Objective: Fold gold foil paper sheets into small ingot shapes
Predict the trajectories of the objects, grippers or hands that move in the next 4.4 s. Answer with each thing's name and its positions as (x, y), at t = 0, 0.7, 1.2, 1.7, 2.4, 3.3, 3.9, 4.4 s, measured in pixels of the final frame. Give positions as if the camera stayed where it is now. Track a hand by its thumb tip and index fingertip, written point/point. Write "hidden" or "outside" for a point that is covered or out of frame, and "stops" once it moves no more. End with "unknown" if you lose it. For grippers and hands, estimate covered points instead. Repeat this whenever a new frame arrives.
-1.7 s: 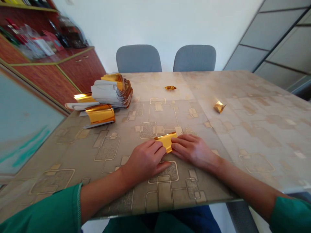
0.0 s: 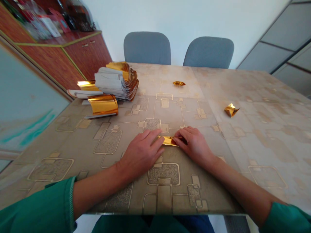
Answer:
left hand: (164, 148)/(164, 141) (173, 180)/(173, 148) (174, 180)/(172, 148) (172, 179)/(172, 148) (157, 173)/(163, 148) (164, 168)/(167, 149) (162, 169)/(166, 148) (161, 158)/(166, 149)
right hand: (173, 139)/(177, 141) (174, 139)/(178, 141) (175, 138)/(178, 141) (176, 140)/(176, 139) (175, 162)/(171, 147) (184, 153)/(179, 144) (181, 154)/(175, 142) (176, 143)/(176, 139)

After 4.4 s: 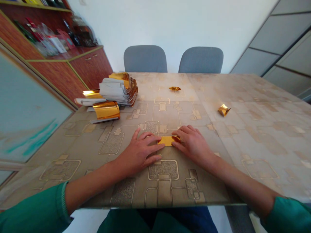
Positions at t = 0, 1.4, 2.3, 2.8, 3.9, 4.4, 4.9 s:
left hand: (161, 156)/(166, 148) (166, 152)/(164, 144) (164, 147)/(166, 144) (165, 146)/(165, 146) (163, 141)/(160, 142) stops
right hand: (174, 142)/(174, 138) (176, 150)/(176, 139) (175, 136)/(175, 138) (175, 132)/(174, 132) (175, 141)/(177, 142) stops

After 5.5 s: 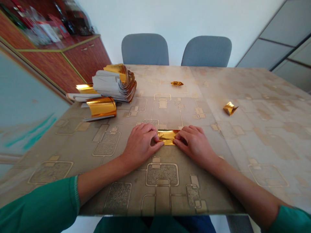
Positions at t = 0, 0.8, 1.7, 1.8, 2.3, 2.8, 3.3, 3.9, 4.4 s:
left hand: (162, 142)/(156, 142) (162, 140)/(159, 139) (168, 169)/(172, 147) (168, 170)/(171, 147) (167, 169)/(170, 146) (164, 164)/(166, 145) (159, 167)/(164, 147) (160, 161)/(166, 147) (162, 149)/(166, 145)
right hand: (175, 139)/(178, 142) (175, 140)/(179, 143) (178, 143)/(177, 143) (175, 149)/(174, 147) (176, 153)/(173, 147) (171, 153)/(169, 143) (182, 154)/(178, 144) (182, 153)/(179, 147) (172, 146)/(171, 147)

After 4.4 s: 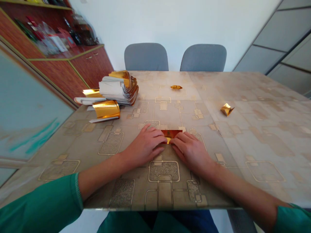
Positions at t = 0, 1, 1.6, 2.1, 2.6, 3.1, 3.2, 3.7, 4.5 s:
right hand: (173, 145)/(172, 146) (175, 143)/(172, 139) (176, 144)/(174, 144) (176, 144)/(176, 147) (174, 144)/(175, 145) (173, 142)/(174, 142) (174, 142)/(175, 142) (176, 142)/(175, 141) (177, 137)/(175, 133)

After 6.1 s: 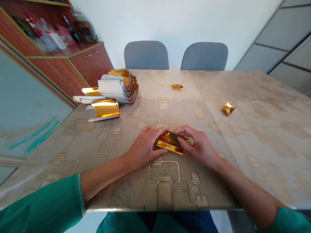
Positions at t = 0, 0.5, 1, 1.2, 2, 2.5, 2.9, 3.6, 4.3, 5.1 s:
left hand: (167, 150)/(169, 127) (163, 144)/(164, 131) (164, 146)/(164, 138) (164, 145)/(164, 137) (163, 144)/(164, 142) (162, 144)/(164, 142) (160, 141)/(163, 139) (159, 142)/(162, 138) (160, 143)/(163, 137) (163, 145)/(166, 137)
right hand: (179, 138)/(176, 136) (176, 141)/(172, 140) (178, 138)/(172, 137) (178, 139)/(172, 137) (179, 142)/(173, 141) stops

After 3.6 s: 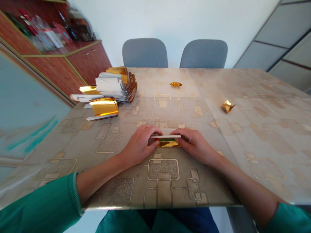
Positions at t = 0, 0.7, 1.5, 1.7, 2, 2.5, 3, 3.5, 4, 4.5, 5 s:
gold foil paper sheet with white backing: (168, 140) (168, 141) (168, 142) (169, 142) (169, 142) (170, 143) (168, 146) (169, 149) (169, 148) (171, 148) (175, 148)
left hand: (158, 141)/(162, 136) (160, 142)/(162, 135) (163, 143)/(165, 135) (163, 145)/(165, 139) (165, 150)/(165, 142) (162, 147)/(166, 142) (157, 146)/(163, 147) (152, 149)/(165, 149) (154, 151)/(163, 150) (166, 162)/(169, 154) (174, 166)/(176, 155)
right hand: (177, 138)/(170, 140) (176, 137)/(171, 138) (175, 137)/(172, 139) (175, 137)/(172, 139) (176, 140)/(171, 140) (174, 144)/(170, 144) (181, 152)/(169, 151) (173, 170)/(168, 155) (175, 153)/(176, 156) (178, 152)/(184, 156) (173, 141)/(170, 130)

